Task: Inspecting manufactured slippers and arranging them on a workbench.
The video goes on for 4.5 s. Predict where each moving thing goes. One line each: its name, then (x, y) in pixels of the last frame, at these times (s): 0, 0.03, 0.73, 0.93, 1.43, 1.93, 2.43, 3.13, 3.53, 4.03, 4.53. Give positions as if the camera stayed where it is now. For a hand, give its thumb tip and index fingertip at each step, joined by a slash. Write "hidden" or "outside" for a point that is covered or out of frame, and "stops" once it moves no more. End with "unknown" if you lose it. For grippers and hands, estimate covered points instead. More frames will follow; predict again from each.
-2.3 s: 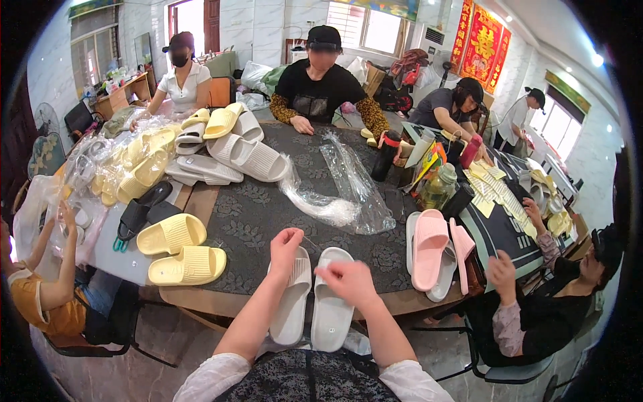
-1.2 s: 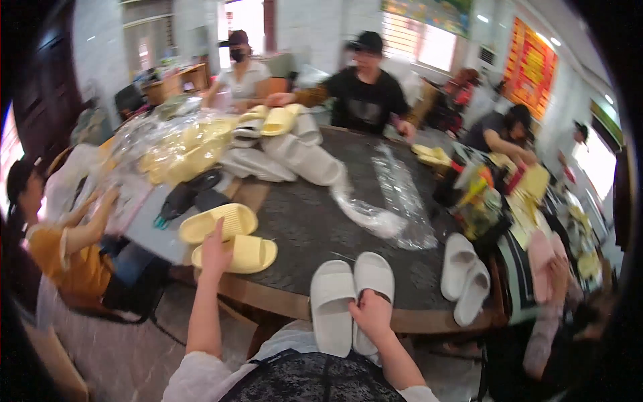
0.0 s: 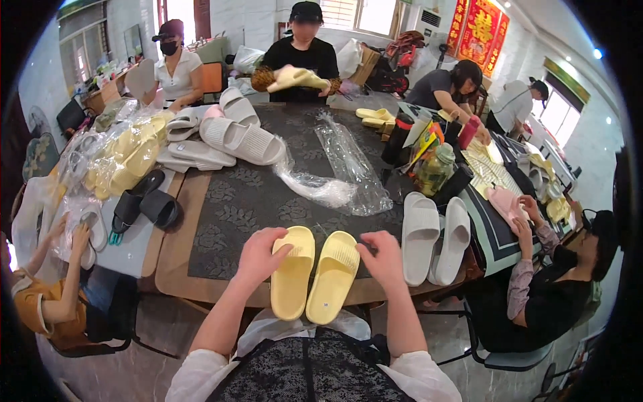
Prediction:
left hand: (289, 247)/(285, 233) (292, 245)/(289, 232) (312, 225)/(308, 213) (309, 220)/(309, 217) (312, 221)/(312, 221) (313, 222)/(316, 220) (314, 223)/(315, 224) (314, 226)/(316, 227) (313, 230)/(315, 230) (311, 222)/(311, 227) (315, 228)/(317, 231)
right hand: (364, 246)/(370, 238) (354, 245)/(359, 238) (319, 224)/(321, 222) (318, 224)/(320, 222) (319, 224)/(321, 222) stops

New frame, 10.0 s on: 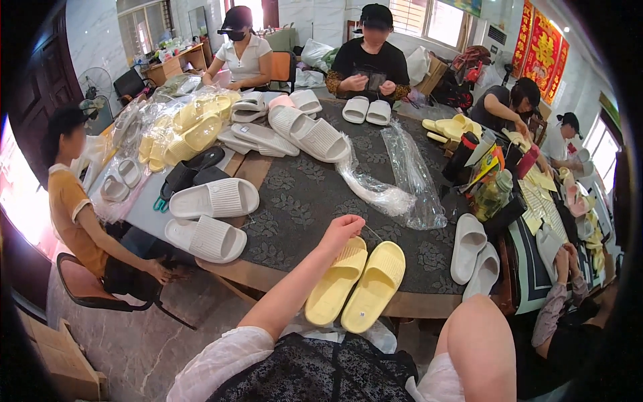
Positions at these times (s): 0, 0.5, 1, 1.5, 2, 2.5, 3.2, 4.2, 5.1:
yellow slipper (left foot): (336, 282) (336, 282) (336, 282) (336, 282) (336, 282) (336, 282) (336, 282) (398, 288) (475, 266)
yellow slipper (right foot): (374, 286) (374, 286) (374, 286) (374, 286) (374, 286) (374, 286) (374, 286) (432, 263) (504, 264)
light gray slipper (second pair, left foot): (214, 199) (214, 199) (214, 199) (214, 199) (214, 199) (214, 199) (214, 199) (240, 216) (314, 229)
light gray slipper (second pair, right foot): (206, 238) (206, 238) (206, 238) (206, 238) (206, 238) (206, 238) (206, 238) (271, 253) (364, 289)
left hand: (363, 221)/(365, 223) (361, 220)/(363, 223) (362, 219)/(363, 221) (359, 220)/(361, 222) (359, 220)/(361, 221) (359, 220)/(361, 221) (338, 210)/(339, 198) (257, 233)/(259, 223) (309, 234)/(298, 204)

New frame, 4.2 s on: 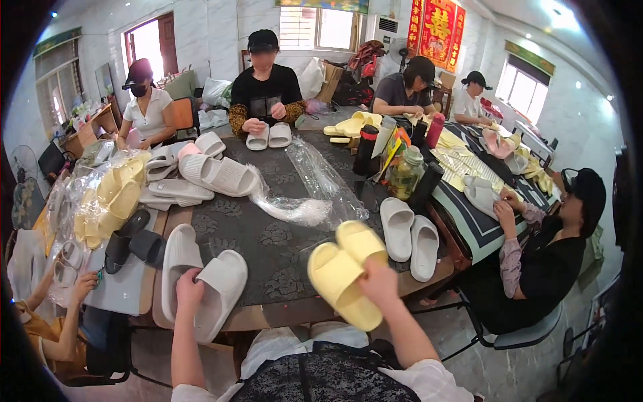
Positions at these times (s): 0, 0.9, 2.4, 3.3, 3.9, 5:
yellow slipper (left foot): (343, 286) (409, 240) stops
yellow slipper (right foot): (366, 253) (428, 227) stops
light gray slipper (second pair, left foot): (181, 269) (247, 260) (272, 303) stops
light gray slipper (second pair, right foot): (218, 294) (307, 298) stops
left hand: (201, 281)/(199, 271) (244, 266)/(225, 242) (286, 240)/(284, 238) (288, 244)/(288, 245) stops
right hand: (360, 277)/(365, 270) (336, 283)/(339, 254) (292, 244)/(293, 245) stops

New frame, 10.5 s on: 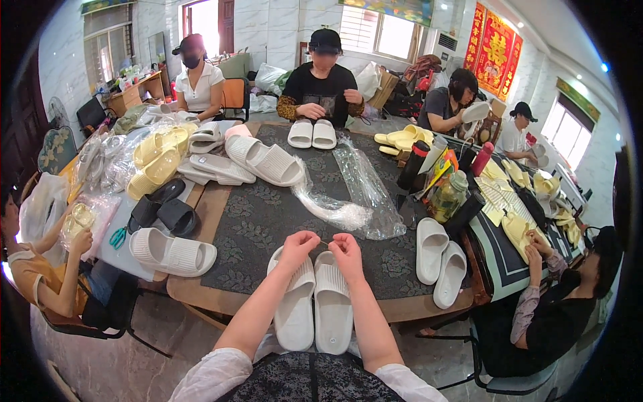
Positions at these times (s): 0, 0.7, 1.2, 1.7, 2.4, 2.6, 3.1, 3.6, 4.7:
left hand: (318, 240)/(319, 240) (320, 242)/(319, 241) (319, 240)/(319, 240) (322, 244)/(322, 243) (321, 244)/(320, 244) (319, 241)/(319, 240) (317, 238)/(317, 239) (311, 234)/(313, 236) (156, 259)/(136, 238)
right hand: (329, 245)/(334, 237) (329, 245)/(333, 237) (330, 245)/(333, 237) (328, 246)/(331, 240) (327, 247)/(329, 241) (329, 245)/(331, 239) (331, 243)/(334, 238) (324, 285)/(336, 283) (310, 298)/(326, 303)

